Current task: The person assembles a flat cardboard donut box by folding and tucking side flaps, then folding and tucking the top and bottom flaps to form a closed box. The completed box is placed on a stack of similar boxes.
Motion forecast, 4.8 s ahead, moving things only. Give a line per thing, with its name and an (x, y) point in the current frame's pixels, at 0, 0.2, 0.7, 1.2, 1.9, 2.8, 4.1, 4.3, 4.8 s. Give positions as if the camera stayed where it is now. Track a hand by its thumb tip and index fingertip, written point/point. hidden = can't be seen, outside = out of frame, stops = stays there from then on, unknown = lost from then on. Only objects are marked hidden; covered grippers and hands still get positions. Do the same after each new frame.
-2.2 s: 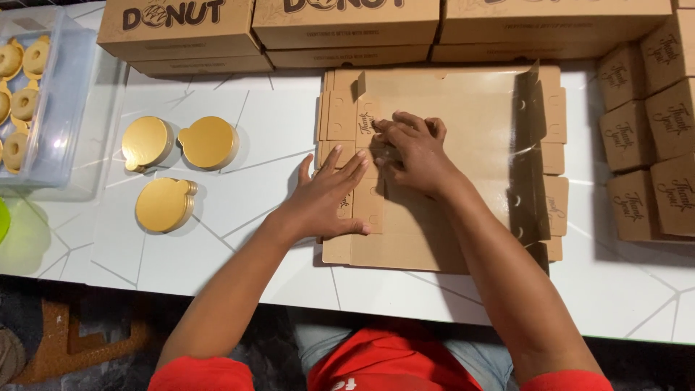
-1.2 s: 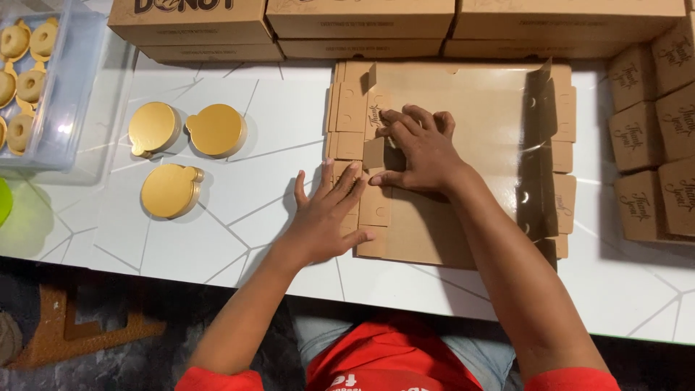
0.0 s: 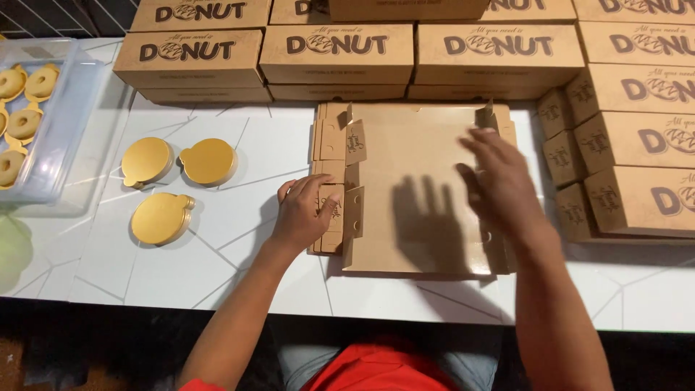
brown cardboard donut box: (419, 188) (420, 189) (419, 190) (419, 189) (414, 188) (410, 184) (419, 179) (420, 174) (419, 169)
left hand: (339, 196)/(333, 180) (347, 194)/(343, 168) (368, 156)/(345, 132) (369, 134)/(361, 116) (366, 172)/(369, 158) (387, 223)/(383, 194) (341, 249)/(331, 208) (351, 233)/(326, 198) (368, 224)/(330, 232)
right hand: (460, 166)/(460, 140) (522, 171)/(545, 132) (478, 171)/(474, 163) (462, 134)/(472, 115) (468, 130)/(470, 117) (457, 233)/(472, 194) (497, 279)/(510, 224) (505, 248)/(501, 222) (497, 235)/(503, 225)

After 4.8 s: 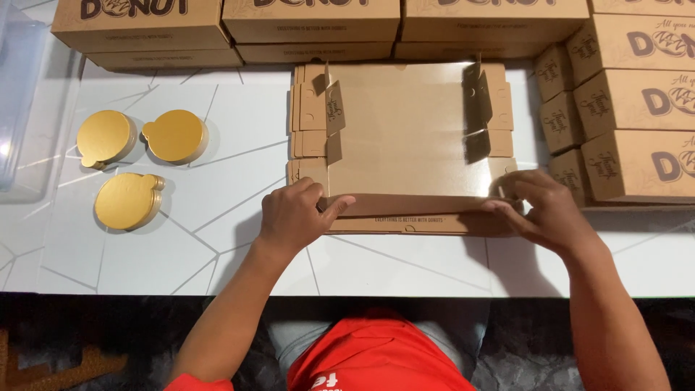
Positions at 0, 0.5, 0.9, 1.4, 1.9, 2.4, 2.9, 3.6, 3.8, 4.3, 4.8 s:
brown cardboard donut box: (406, 139) (407, 135) (408, 135) (403, 137) (400, 139) (399, 133) (396, 132) (395, 130) (395, 130) (398, 128) (398, 125)
left hand: (353, 201)/(313, 210) (395, 205)/(370, 172) (349, 212)/(322, 183) (279, 216)/(320, 211) (303, 210)/(320, 169) (321, 206)/(316, 174) (308, 205)/(290, 164) (288, 180)/(284, 167) (298, 182)/(293, 164) (303, 180)/(300, 168) (305, 185)/(304, 174)
right hand: (488, 208)/(495, 196) (411, 212)/(401, 189) (487, 215)/(495, 174) (530, 209)/(512, 180) (495, 223)/(514, 178) (475, 202)/(478, 177) (354, 204)/(344, 191) (334, 200)/(337, 197) (330, 198)/(326, 192) (328, 195)/(330, 191) (329, 191)/(322, 182)

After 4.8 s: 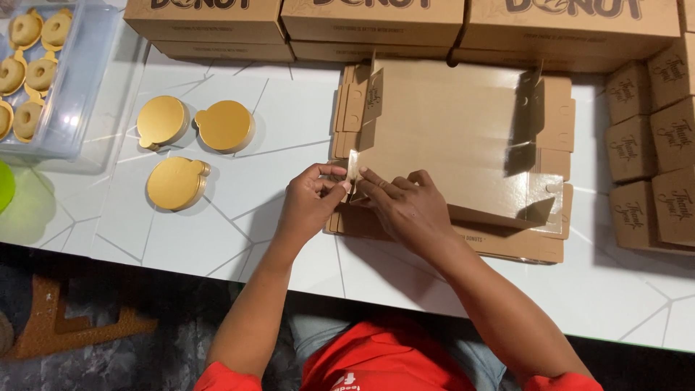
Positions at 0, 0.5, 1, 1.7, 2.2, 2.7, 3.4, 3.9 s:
left hand: (345, 188)/(346, 176) (350, 181)/(348, 174) (344, 183)/(341, 167) (360, 205)/(360, 215) (361, 206)/(358, 217) (363, 204)/(360, 214) stops
right hand: (369, 197)/(363, 187) (374, 199)/(367, 188) (399, 207)/(396, 202) (430, 211)/(431, 209) (416, 210)/(408, 207) (509, 224)/(504, 218) (463, 219)/(464, 210) (498, 223)/(494, 217)

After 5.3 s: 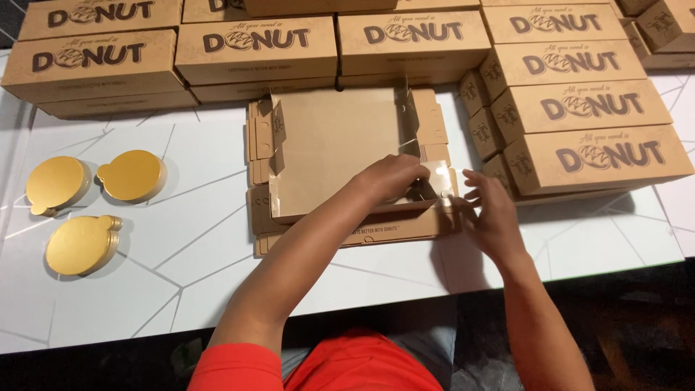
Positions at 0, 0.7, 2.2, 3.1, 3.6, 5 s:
left hand: (412, 191)/(421, 189) (413, 186)/(420, 184) (422, 180)/(427, 180) (426, 184)/(428, 183) (407, 190)/(408, 185) (281, 224)/(279, 235)
right hand: (456, 203)/(464, 175) (448, 188)/(453, 184) (444, 182)/(443, 191) (440, 188)/(443, 198) (432, 209)/(419, 183) (426, 212)/(420, 202)

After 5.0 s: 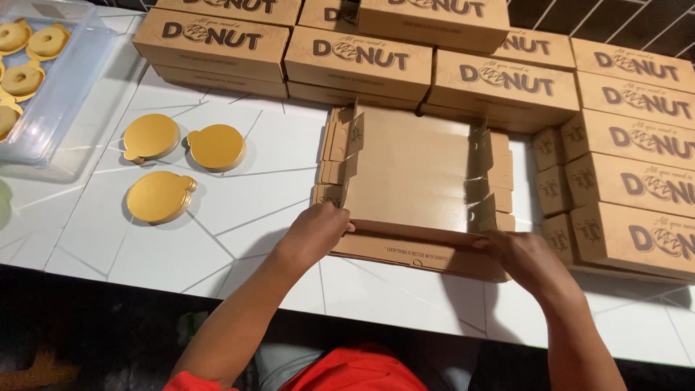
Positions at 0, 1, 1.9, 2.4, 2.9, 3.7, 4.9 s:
brown cardboard donut box: (415, 174) (418, 175) (432, 179) (434, 189) (438, 185) (433, 195) (433, 191)
left hand: (337, 226)/(333, 237) (378, 152)/(346, 154) (356, 171)/(349, 164) (346, 173)/(333, 197) (336, 179)/(339, 186) (341, 184)/(342, 170) (349, 182)/(342, 167)
right hand: (483, 252)/(478, 241) (397, 253)/(393, 221) (395, 251)/(398, 231) (391, 235)/(393, 231) (366, 176)/(364, 193) (365, 184)/(369, 200) (358, 185)/(354, 183)

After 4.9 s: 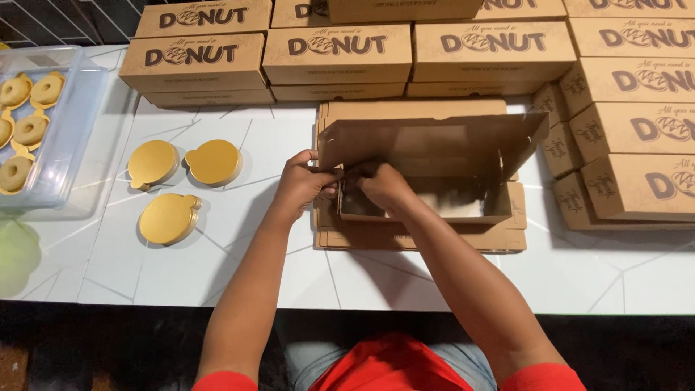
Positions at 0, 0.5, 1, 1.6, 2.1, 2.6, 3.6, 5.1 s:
brown cardboard donut box: (426, 172) (426, 170) (424, 184) (422, 188) (429, 191) (425, 192) (424, 183) (412, 189)
left hand: (339, 176)/(331, 163) (342, 181)/(326, 167) (342, 169)/(340, 170) (346, 176)/(348, 177) (350, 231)/(352, 156) (356, 220)/(348, 157) (441, 209)/(432, 198) (489, 182)/(490, 186)
right hand: (349, 177)/(347, 176) (349, 191)/(355, 182) (392, 222)/(393, 207) (489, 209)/(498, 189) (491, 234)/(506, 149) (498, 218)/(499, 148) (499, 148)/(502, 165) (513, 195)/(506, 200)

